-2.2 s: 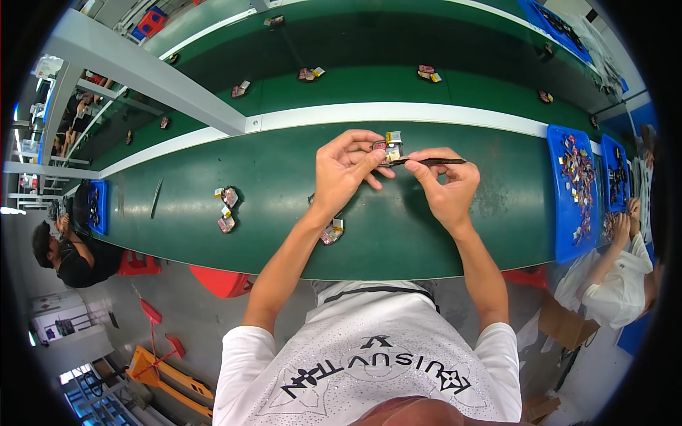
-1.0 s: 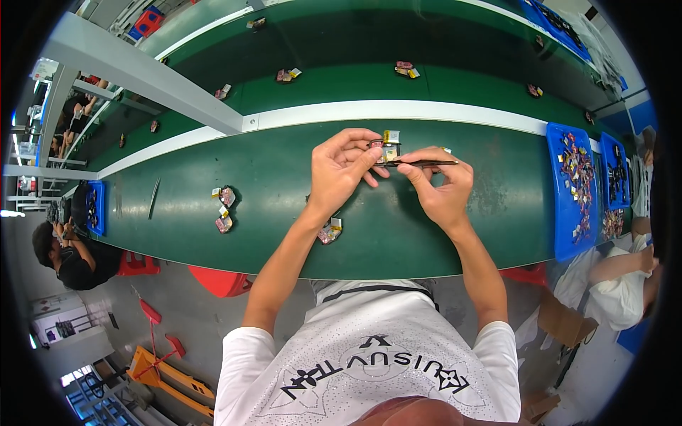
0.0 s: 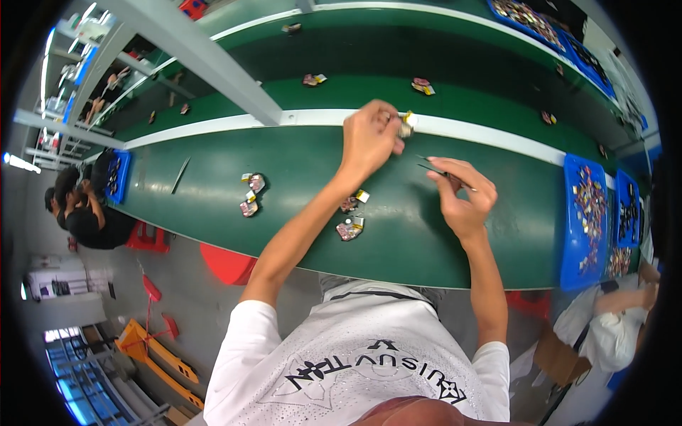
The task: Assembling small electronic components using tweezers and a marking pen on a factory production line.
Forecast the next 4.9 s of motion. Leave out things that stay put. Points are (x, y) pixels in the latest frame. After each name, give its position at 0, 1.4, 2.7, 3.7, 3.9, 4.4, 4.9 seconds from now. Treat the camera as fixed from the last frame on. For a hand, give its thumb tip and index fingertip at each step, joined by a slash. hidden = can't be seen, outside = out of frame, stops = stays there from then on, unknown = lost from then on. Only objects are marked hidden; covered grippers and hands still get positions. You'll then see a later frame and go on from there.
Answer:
small electronic module with battery: (403, 126) (324, 85) stops
small electronic module with battery: (313, 80) (319, 78) (408, 155) (414, 158) (417, 155) (415, 148) (413, 149)
left hand: (398, 121)/(397, 117) (305, 75)/(300, 75) (403, 160)/(404, 152) (404, 158)/(410, 153) (405, 158)/(409, 150) (403, 155)/(407, 146) (400, 154)/(405, 147)

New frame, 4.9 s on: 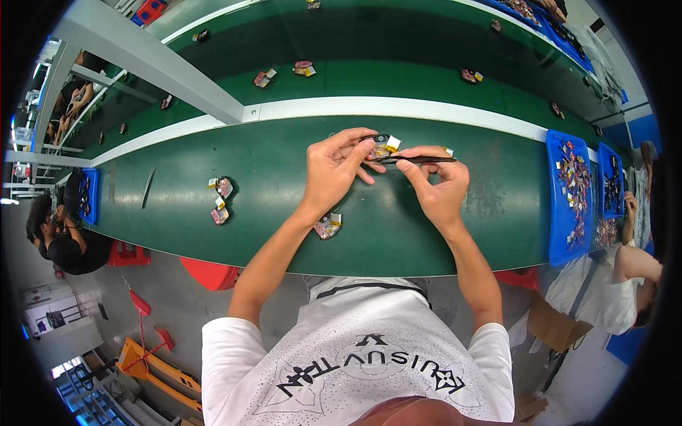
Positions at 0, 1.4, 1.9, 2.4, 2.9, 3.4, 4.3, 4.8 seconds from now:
small electronic module with battery: (382, 148) (378, 101) (370, 85) stops
small electronic module with battery: (304, 69) (304, 69) (277, 74) (265, 76) (368, 140) (382, 154) stops
left hand: (371, 142)/(375, 133) (375, 85)/(371, 85) (276, 67)/(283, 61) (258, 70)/(256, 65) (349, 129)/(346, 130) (370, 144)/(367, 145) (378, 145)/(379, 143) (378, 144)/(381, 142)
right hand: (402, 159)/(405, 159) (410, 153)/(416, 148) (404, 155)/(410, 149) (402, 155)/(407, 148) (404, 155)/(406, 149) (400, 157)/(404, 155) stops

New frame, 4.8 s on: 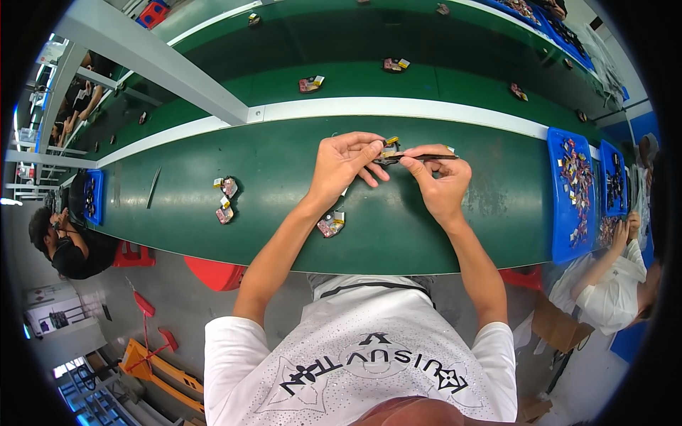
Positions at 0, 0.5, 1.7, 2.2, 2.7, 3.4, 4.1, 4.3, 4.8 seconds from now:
black tweezers: (424, 157) (423, 161) (419, 171) (418, 177) (418, 156) (419, 154) (422, 152) stops
small electronic module with battery: (388, 151) (387, 151) (387, 147) (392, 149) (302, 71) (293, 72) (274, 76) stops
small electronic module with battery: (395, 65) (395, 65) (395, 65) (395, 65) (395, 65) (336, 68) (386, 151) stops
left hand: (381, 143)/(384, 141) (379, 143)/(385, 139) (380, 146)/(382, 139) (380, 149)/(379, 142) (299, 65)/(300, 67) (320, 63)/(312, 62) (379, 147)/(377, 141) stops
right hand: (405, 158)/(407, 156) (402, 160)/(405, 156) (399, 165)/(402, 165) (398, 168)/(398, 171) (405, 154)/(410, 146) stops

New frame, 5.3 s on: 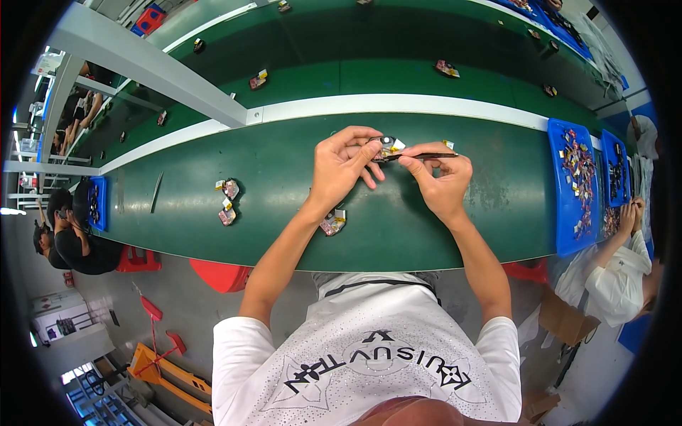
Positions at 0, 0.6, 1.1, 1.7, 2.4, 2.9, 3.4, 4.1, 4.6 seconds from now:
black tweezers: (422, 155) (419, 155) (417, 159) (419, 162) (418, 172) (411, 160) (403, 167) (418, 155) (417, 145)
small electronic module with battery: (388, 147) (387, 147) (385, 147) (386, 147) (382, 149) (306, 75) (280, 78) stops
small electronic module with battery: (447, 68) (447, 68) (447, 68) (447, 68) (447, 68) (447, 68) (401, 66) (308, 151) (297, 153)
left hand: (378, 144)/(381, 136) (375, 142)/(376, 134) (374, 141)/(377, 135) (377, 143)/(381, 137) (380, 151)/(380, 140) (293, 65)/(290, 64) (383, 58)/(379, 57) (349, 111)/(346, 105) (348, 106)/(344, 106)
right hand: (402, 157)/(407, 154) (402, 157)/(407, 153) (399, 161)/(403, 155) (398, 162)/(402, 157) (397, 162)/(397, 163) (398, 157)/(404, 153) (390, 166)/(396, 161) (403, 155)/(400, 147) (405, 145)/(405, 137)

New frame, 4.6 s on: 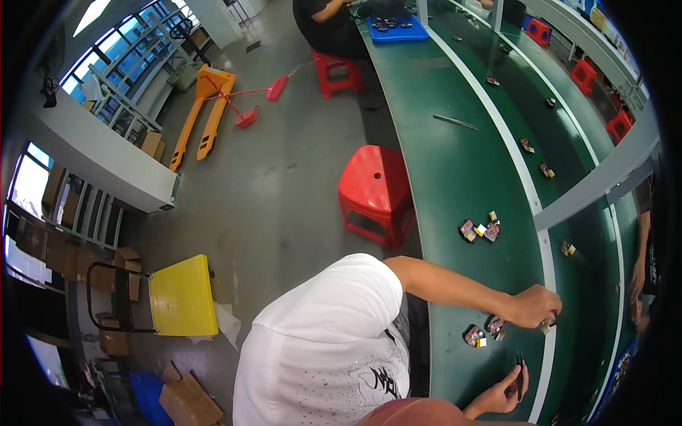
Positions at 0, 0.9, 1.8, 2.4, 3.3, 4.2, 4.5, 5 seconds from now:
black tweezers: (520, 377) (512, 366) (516, 383) stops
small electronic module with battery: (549, 322) (560, 354) (553, 358) (546, 373) (541, 361) (537, 363) (533, 366) (531, 365)
left hand: (550, 319)/(550, 315) (549, 296)/(551, 291) (534, 340)/(541, 338) (525, 350)/(536, 352) (529, 346)/(533, 343) (527, 352)/(531, 350) (529, 352)/(525, 353) (526, 352)/(525, 354)
right hand: (521, 369)/(525, 366) (513, 356)/(517, 360) (517, 369)/(522, 373) stops

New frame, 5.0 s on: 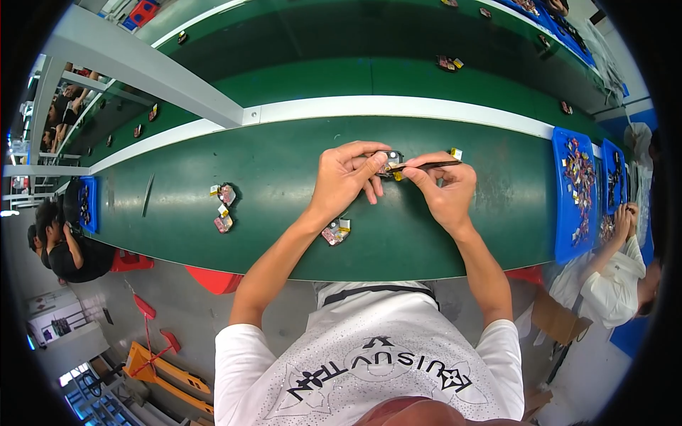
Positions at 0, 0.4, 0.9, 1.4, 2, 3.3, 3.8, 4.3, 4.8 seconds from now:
black tweezers: (427, 166) (428, 164) (425, 168) (420, 177) (417, 188) (407, 174) (431, 150) (429, 159) (428, 158)
small electronic module with battery: (391, 164) (391, 165) (384, 159) (385, 161) (385, 159) (261, 68) stops
small electronic module with battery: (450, 64) (450, 64) (450, 64) (450, 64) (450, 64) (383, 57) (389, 154) (383, 156) (384, 159)
left hand: (382, 155)/(389, 151) (382, 157)/(388, 150) (376, 151)/(380, 146) (379, 153)/(382, 148) (382, 160)/(384, 150) (375, 56)/(365, 54) (376, 145)/(375, 138) (379, 153)/(379, 142) (385, 155)/(383, 146)
right hand: (407, 168)/(410, 163) (406, 168)/(410, 163) (405, 170)/(410, 163) (400, 177)/(404, 172) (400, 180)/(399, 181) (393, 175)/(398, 171) (415, 153)/(417, 146) (412, 160)/(415, 154) (411, 160)/(415, 153)

